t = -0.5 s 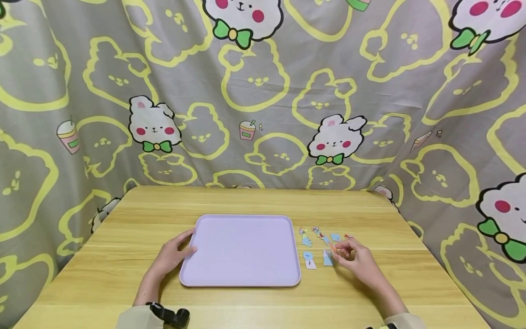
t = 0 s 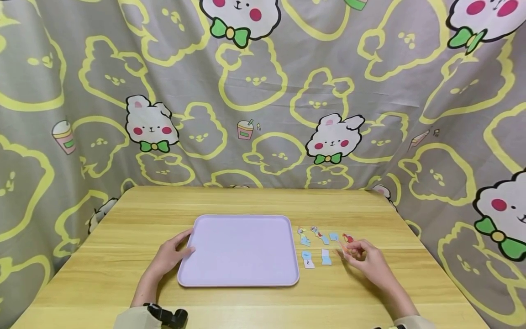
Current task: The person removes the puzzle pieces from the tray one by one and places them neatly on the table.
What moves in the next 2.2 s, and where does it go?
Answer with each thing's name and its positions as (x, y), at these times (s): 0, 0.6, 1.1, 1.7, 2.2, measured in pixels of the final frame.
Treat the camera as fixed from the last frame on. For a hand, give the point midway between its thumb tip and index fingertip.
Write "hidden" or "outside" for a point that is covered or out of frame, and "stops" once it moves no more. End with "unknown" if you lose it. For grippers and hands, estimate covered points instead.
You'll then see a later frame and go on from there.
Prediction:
right hand: (348, 255) (360, 256) stops

